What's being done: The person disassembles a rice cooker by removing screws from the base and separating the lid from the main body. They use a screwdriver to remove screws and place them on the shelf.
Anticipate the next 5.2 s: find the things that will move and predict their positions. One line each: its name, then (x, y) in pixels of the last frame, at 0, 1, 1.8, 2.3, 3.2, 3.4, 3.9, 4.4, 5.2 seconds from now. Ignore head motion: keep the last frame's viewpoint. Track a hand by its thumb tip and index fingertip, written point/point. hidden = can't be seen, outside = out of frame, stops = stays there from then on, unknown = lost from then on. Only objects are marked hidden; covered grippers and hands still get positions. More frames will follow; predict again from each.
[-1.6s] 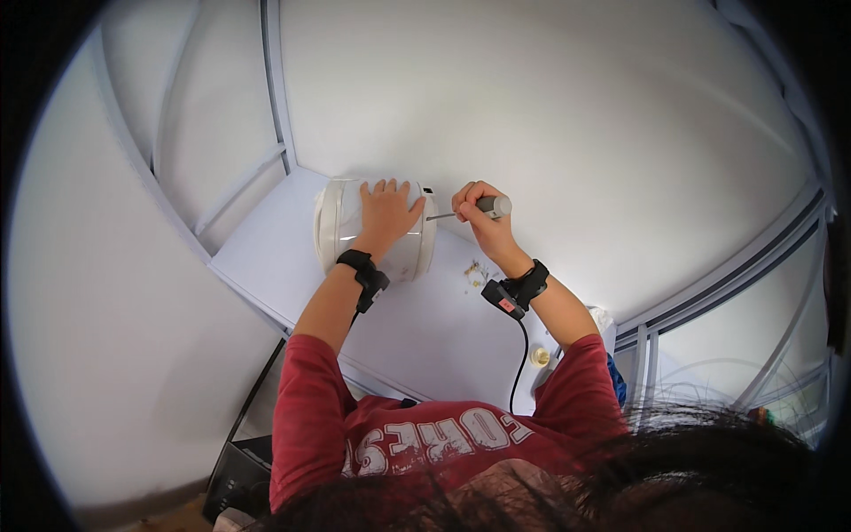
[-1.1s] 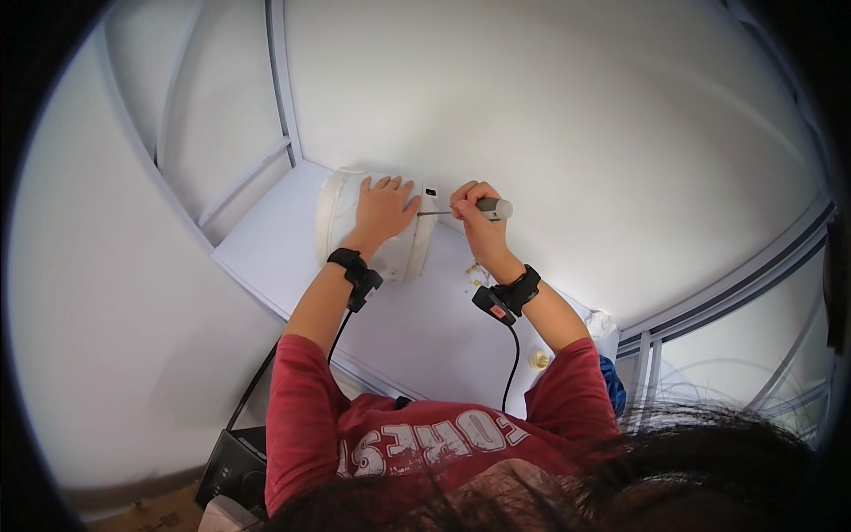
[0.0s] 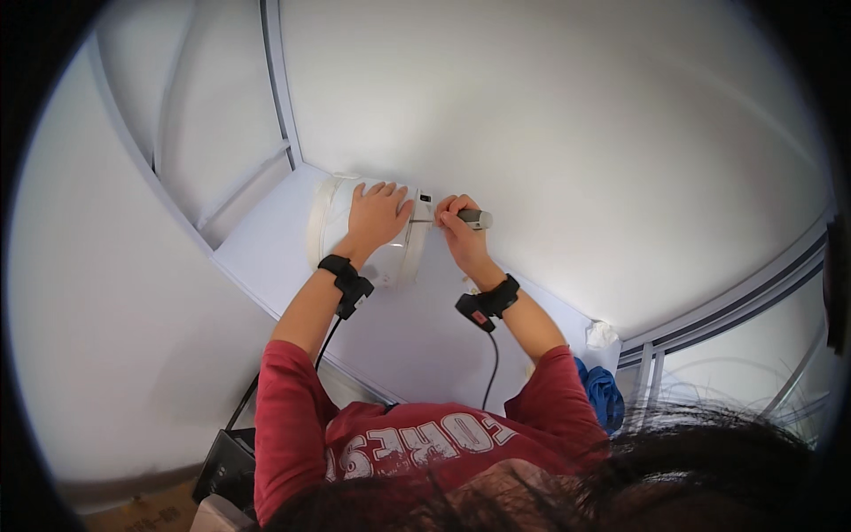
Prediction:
white floral rice cooker body: (356, 231) (354, 232) (335, 190) stops
round cream cooker base cover: (418, 237) (485, 268) (485, 268) (470, 270) (478, 247) (491, 254) (510, 298) (464, 242) (463, 224)
screwdriver with gray and white handle: (460, 218) (385, 187) (495, 163) (473, 221) (498, 209) (523, 254) (535, 276) (501, 252) (431, 250)
left hand: (409, 204)/(402, 190) (410, 207)/(405, 195) (447, 269)/(450, 252) (438, 292)/(442, 265) (441, 269)/(443, 249) (457, 278)/(458, 259) (472, 313)/(483, 286) (432, 267)/(432, 242) (433, 257)/(433, 224)
right hand: (441, 215)/(453, 215) (380, 201)/(392, 198) (492, 241)/(501, 248) (482, 321)/(493, 304) (514, 341)/(523, 325) (531, 365)/(536, 350) (549, 375)/(557, 357) (514, 348)/(519, 329) (485, 298)/(494, 291)

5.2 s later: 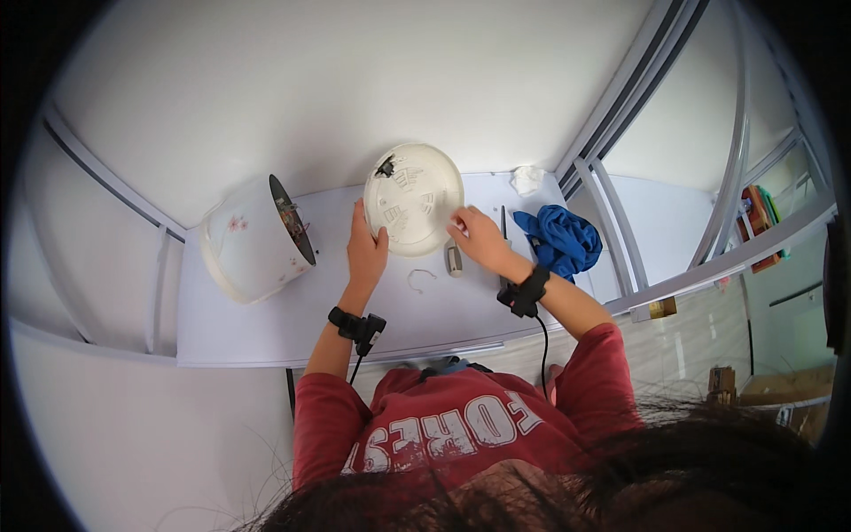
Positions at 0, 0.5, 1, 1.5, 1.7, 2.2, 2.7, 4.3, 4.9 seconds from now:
round cream cooker base cover: (414, 199) (450, 206) (463, 214) (459, 194) (458, 179) (461, 186) (443, 175) (463, 183) (463, 191)
left hand: (381, 229)/(359, 201) (411, 230)/(394, 203) (407, 205)/(406, 174) (413, 207)/(421, 177) (411, 208)/(420, 187) (432, 218)/(423, 191) (447, 225)/(432, 193) (448, 221)/(433, 189) (441, 213)/(428, 183)
right hand: (451, 231)/(452, 219) (427, 185)/(439, 175) (432, 195)/(443, 185) (439, 194)/(447, 179) (444, 207)/(443, 178) (449, 203)/(441, 193) (445, 205)/(441, 189) (438, 199)/(447, 175) (431, 188)/(446, 164)

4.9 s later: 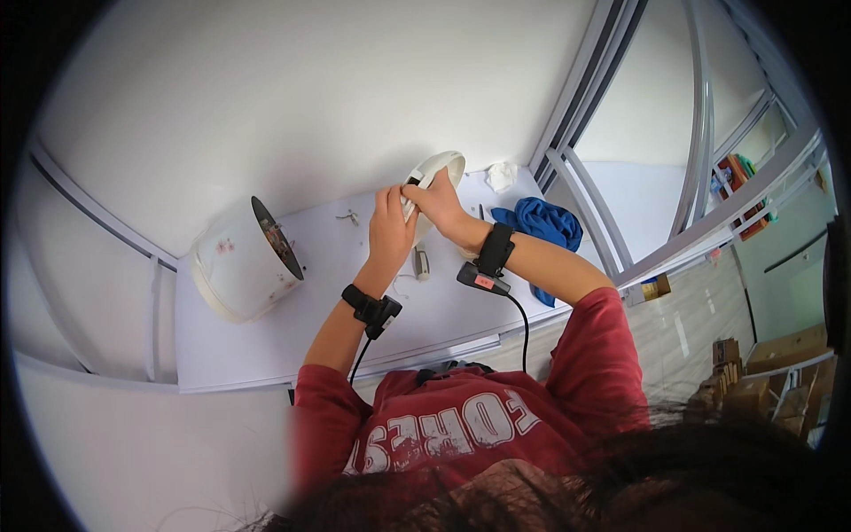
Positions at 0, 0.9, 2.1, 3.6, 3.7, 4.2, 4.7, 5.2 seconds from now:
round cream cooker base cover: (432, 186) (439, 226) (403, 177) (419, 187) (417, 183) (420, 189) (411, 172) (418, 139)
left hand: (416, 209)/(400, 184) (413, 203)/(389, 168) (399, 192)/(378, 184) (417, 214)/(416, 199) (416, 214)/(417, 199) (419, 210)/(417, 190) (410, 208)/(414, 195) (407, 195)/(352, 158)
right hand: (404, 188)/(415, 166) (425, 190)/(428, 168) (430, 173)/(420, 139) (447, 217)/(433, 195) (447, 218)/(432, 197) (442, 211)/(433, 189) (442, 213)/(436, 191) (454, 192)/(444, 188)

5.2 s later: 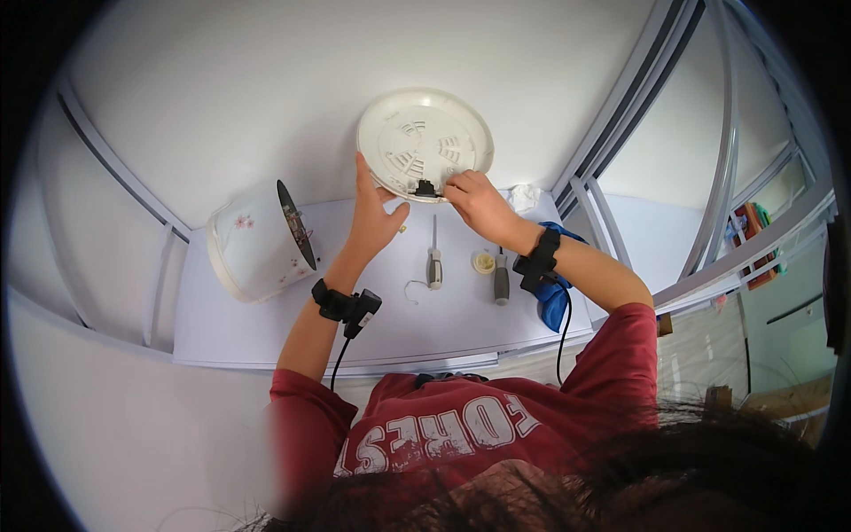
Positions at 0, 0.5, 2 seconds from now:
round cream cooker base cover: (424, 144) (425, 146) (468, 180)
left hand: (406, 199)/(357, 155) (383, 183)/(354, 161) (428, 190)/(412, 177)
right hand: (455, 202)/(445, 196) (421, 220)/(424, 199) (477, 247)/(487, 220)

